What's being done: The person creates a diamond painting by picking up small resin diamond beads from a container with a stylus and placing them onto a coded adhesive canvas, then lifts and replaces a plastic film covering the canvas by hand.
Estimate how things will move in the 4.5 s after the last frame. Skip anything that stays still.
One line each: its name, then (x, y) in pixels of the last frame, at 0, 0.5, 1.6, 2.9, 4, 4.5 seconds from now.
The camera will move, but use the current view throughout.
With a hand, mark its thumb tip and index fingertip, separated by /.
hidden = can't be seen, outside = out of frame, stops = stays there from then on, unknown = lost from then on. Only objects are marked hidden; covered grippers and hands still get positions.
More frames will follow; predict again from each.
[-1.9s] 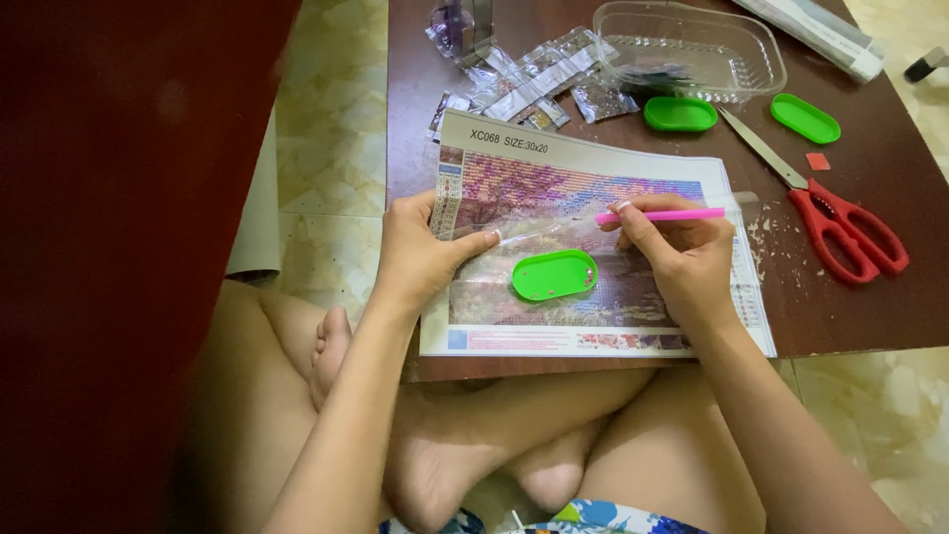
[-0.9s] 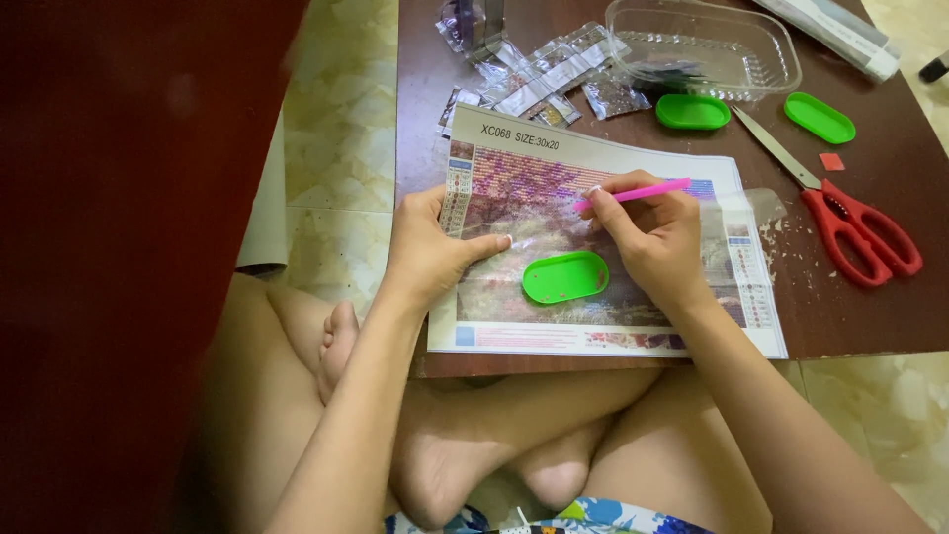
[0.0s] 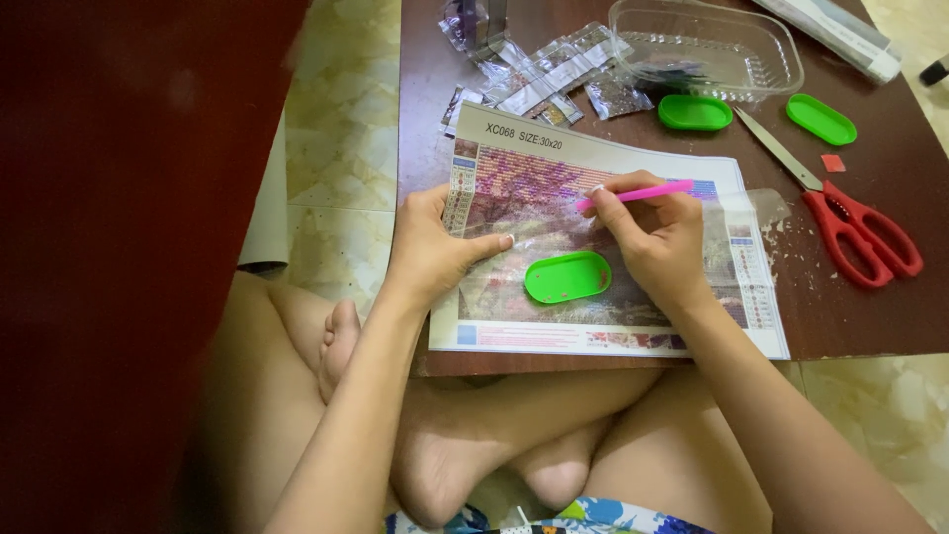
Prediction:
pink stylus pen: (635, 194) (626, 198) (615, 244) (622, 246) stops
right hand: (594, 194)/(590, 196) (584, 202)/(580, 203) (581, 241)/(571, 255) (586, 239)/(572, 251) stops

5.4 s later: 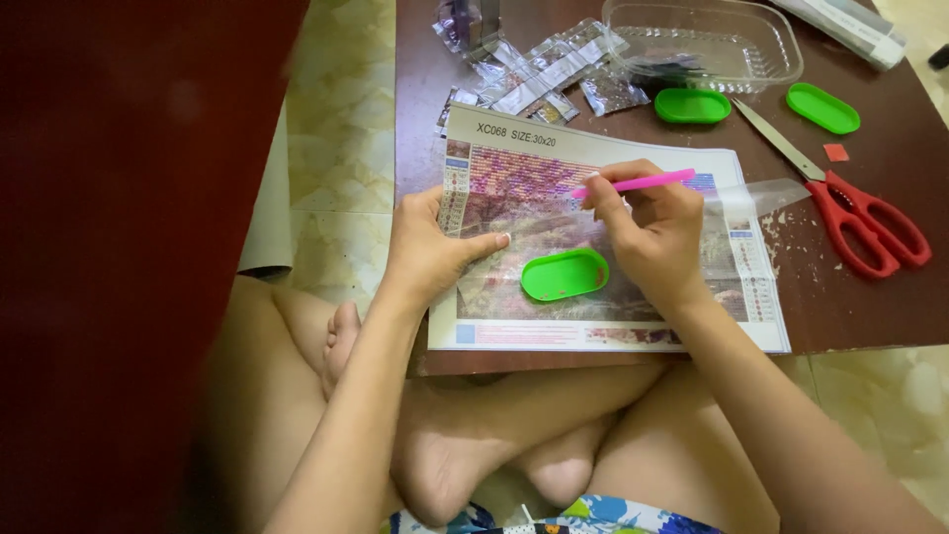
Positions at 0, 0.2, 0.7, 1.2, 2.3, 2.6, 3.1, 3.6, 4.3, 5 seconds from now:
pink stylus pen: (635, 184) (624, 186) (617, 192) (614, 194) (607, 192) (606, 193) (619, 188) (640, 182) stops
left hand: (507, 249)/(489, 212) (507, 249)/(489, 212) (509, 251)/(490, 212) (509, 250)/(492, 211) (506, 246)/(490, 208) (508, 250)/(491, 212) (507, 250)/(489, 212) (506, 244)/(467, 171) stops
right hand: (594, 180)/(590, 190) (582, 187)/(579, 193) (579, 192)/(575, 198) (574, 192)/(569, 195) (569, 191)/(565, 197) (564, 192)/(563, 199) (582, 186)/(575, 193) (604, 177)/(597, 185) stops

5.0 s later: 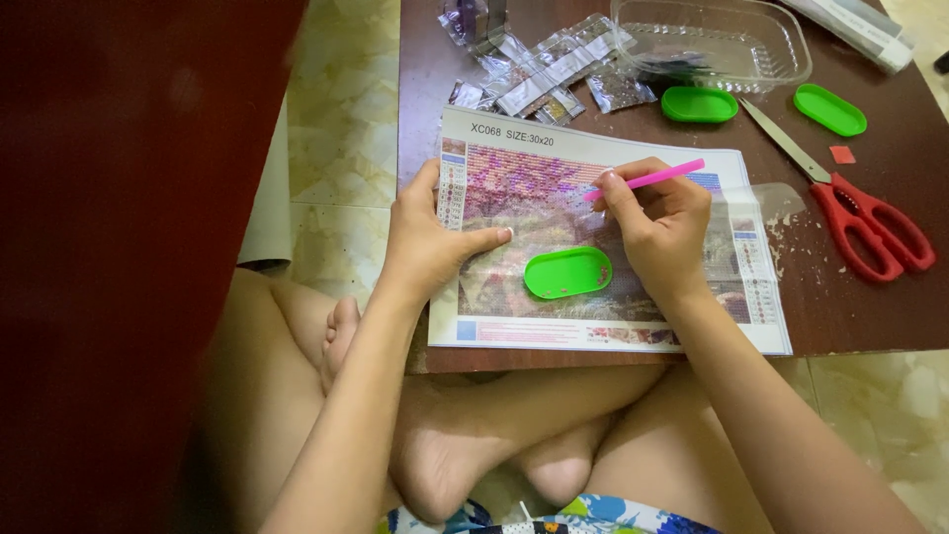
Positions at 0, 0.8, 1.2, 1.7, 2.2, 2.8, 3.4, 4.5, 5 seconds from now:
pink stylus pen: (644, 181) (643, 180) (644, 182) (643, 182) (644, 182) (687, 206) (705, 226) (781, 247) (783, 247)
right hand: (609, 175)/(600, 186) (608, 176)/(602, 186) (609, 175)/(602, 188) (608, 178)/(602, 188) (608, 176)/(602, 186) (649, 182)/(633, 170) (669, 270)/(674, 203) (756, 245)/(747, 220) (754, 251)/(753, 218)

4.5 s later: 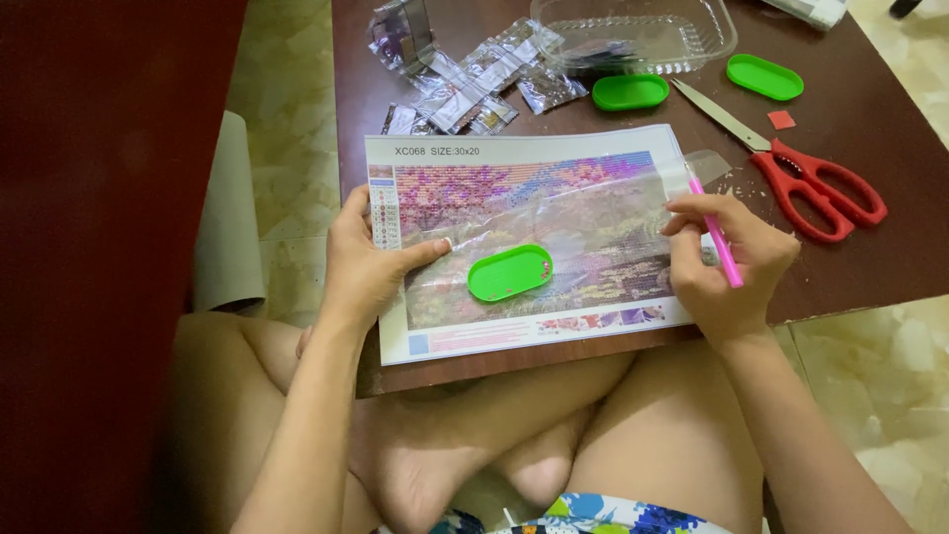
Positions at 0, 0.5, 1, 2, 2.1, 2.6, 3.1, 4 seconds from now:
pink stylus pen: (713, 227) (715, 227) (773, 193) (765, 188) (766, 189) (769, 188) (764, 188) (758, 191)
right hand: (691, 228)/(676, 204) (690, 233)/(681, 202) (705, 199)/(761, 153) (691, 201)/(751, 163) (690, 202)/(750, 164) (700, 202)/(752, 164) (696, 200)/(749, 168) (693, 209)/(738, 171)

